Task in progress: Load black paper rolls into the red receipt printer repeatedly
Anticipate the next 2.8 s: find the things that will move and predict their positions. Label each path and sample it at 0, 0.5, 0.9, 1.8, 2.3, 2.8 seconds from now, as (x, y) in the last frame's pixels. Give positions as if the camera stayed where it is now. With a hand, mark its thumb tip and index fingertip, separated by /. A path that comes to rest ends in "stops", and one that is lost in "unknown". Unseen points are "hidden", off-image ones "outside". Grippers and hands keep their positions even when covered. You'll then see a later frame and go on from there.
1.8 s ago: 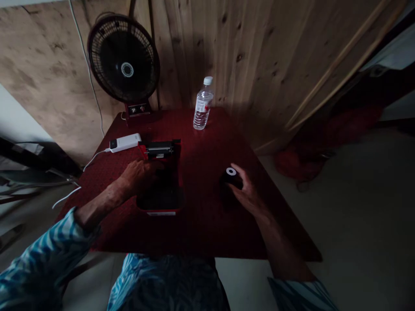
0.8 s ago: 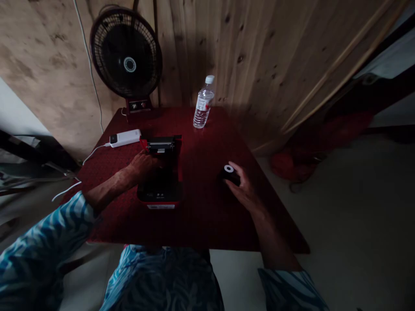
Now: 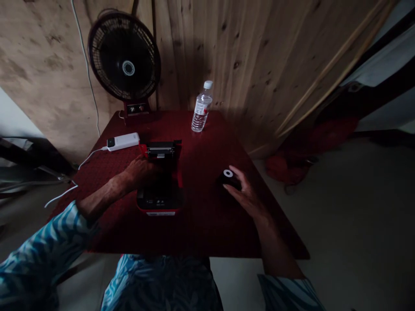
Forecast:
left hand: (155, 175)/(162, 176) (156, 175)/(164, 177) (158, 184)/(162, 178) (151, 213)/(162, 209) (142, 198)/(148, 190) (138, 197)/(148, 185)
right hand: (224, 183)/(228, 167) (255, 172)/(257, 167) (282, 174)/(270, 165) (185, 135)/(177, 131) (185, 192)/(175, 178) (186, 195)/(176, 181)

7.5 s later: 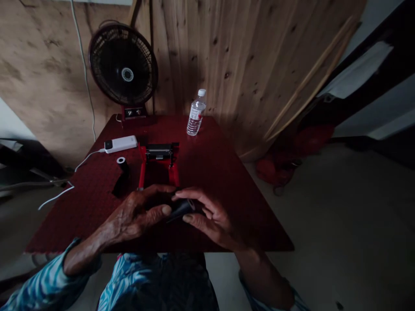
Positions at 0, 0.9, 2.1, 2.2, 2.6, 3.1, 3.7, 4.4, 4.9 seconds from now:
red and black receipt printer: (159, 175) (159, 175) (159, 175) (159, 175) (159, 175) (160, 180) stops
black paper roll with white core: (181, 207) (152, 194) hidden hidden hidden hidden hidden hidden hidden
left hand: (169, 206)/(176, 191) (147, 198)/(152, 189) (157, 177)/(163, 178) (158, 177)/(163, 178) (156, 200)/(159, 194) (152, 208)/(160, 205) (144, 203)/(146, 184) (140, 187)/(137, 171) (142, 188)/(143, 168)
right hand: (183, 216)/(176, 197) (168, 245)/(161, 212) (200, 239)/(188, 220) (203, 227)/(191, 210) (194, 149)/(189, 136) (186, 168)/(175, 168) (186, 193)/(179, 177) (186, 187)/(181, 175) (186, 186)/(179, 174)

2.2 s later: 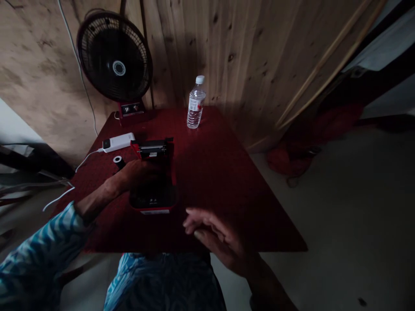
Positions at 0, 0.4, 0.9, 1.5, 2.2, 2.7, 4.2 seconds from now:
left hand: (154, 176)/(160, 176) (148, 202)/(152, 195) (145, 209)/(154, 206) (137, 204)/(140, 184) (134, 188)/(133, 171) (136, 188)/(138, 168) (148, 164)/(150, 164)
right hand: (197, 230)/(185, 211) (185, 145)/(182, 131) (177, 167)/(167, 166) (181, 192)/(172, 176) (183, 186)/(178, 172) (182, 184)/(176, 172) (179, 183)/(173, 172)

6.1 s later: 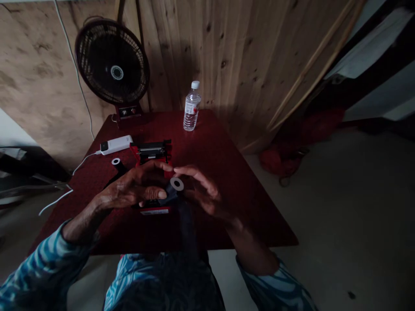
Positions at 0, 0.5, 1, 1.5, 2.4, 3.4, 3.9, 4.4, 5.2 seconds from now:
red and black receipt printer: (154, 167) (154, 167) (154, 167) (154, 167) (154, 167) (151, 180) (151, 182) stops
black paper roll with white core: (174, 187) (212, 163) (209, 165) stops
black paper roll with white core: (118, 165) (118, 165) (118, 167) (132, 174) hidden hidden hidden hidden hidden
left hand: (171, 195)/(176, 172) (104, 164)/(107, 162) (119, 168)/(119, 163) (128, 179)/(130, 170) (152, 175)/(156, 173) (145, 209)/(154, 204) (132, 195)/(140, 188) (139, 177)/(137, 161) (130, 186)/(128, 173)
right hand: (181, 191)/(173, 174) (211, 163)/(210, 156) (206, 165)/(208, 158) (217, 167)/(219, 153) (221, 162)/(223, 154) (171, 140)/(160, 144) (173, 173)/(165, 173) (174, 175)/(169, 165) (180, 173)/(174, 166)

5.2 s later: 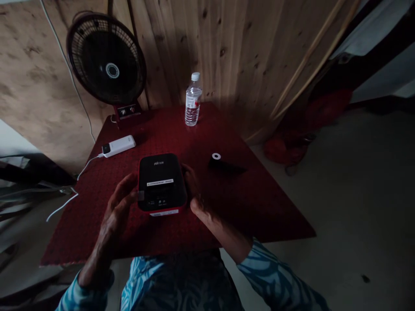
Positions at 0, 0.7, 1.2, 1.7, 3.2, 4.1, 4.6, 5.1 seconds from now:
black paper roll with white core: (215, 162) (215, 162) (215, 162) (215, 162) (215, 162) (215, 160) (193, 201) (155, 198)
black paper roll with white core: hidden hidden hidden hidden (163, 173) (120, 179) stops
left hand: (136, 190)/(133, 176) (141, 190)/(141, 171) (143, 193)/(145, 171) (142, 191)/(144, 171) (160, 180)/(163, 171) (113, 179)/(111, 166) (162, 212)/(164, 190) (149, 205)/(149, 186)
right hand: (187, 172)/(179, 166) (185, 172)/(179, 166) (185, 173)/(177, 167) (183, 173)/(177, 168) (183, 173)/(176, 166) (208, 160)/(205, 152) (196, 208)/(186, 188) (172, 233)/(164, 194)

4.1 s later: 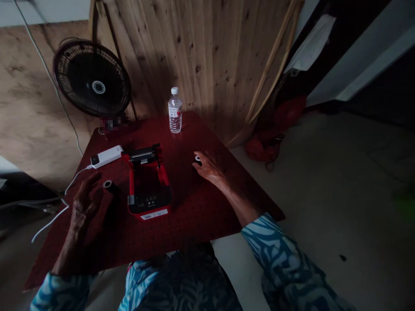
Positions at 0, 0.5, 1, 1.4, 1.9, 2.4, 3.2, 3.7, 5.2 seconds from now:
black paper roll with white core: (198, 162) (176, 195) (144, 197) (150, 178) hidden hidden hidden hidden hidden
left hand: (104, 187)/(102, 175) (150, 207)/(152, 189) (138, 203)/(139, 188) (141, 185)/(145, 174) (149, 180)/(153, 180) (153, 201)/(153, 190) (146, 213)/(153, 206) (138, 211)/(145, 199) (135, 192)/(130, 176)
right hand: (193, 162)/(190, 155) (180, 200)/(170, 185) (161, 226)/(152, 192) (189, 273)/(159, 255) (199, 176)/(194, 172) (197, 180)/(191, 177) (159, 143)/(150, 154) (167, 178)/(159, 178) (175, 180)/(169, 176)

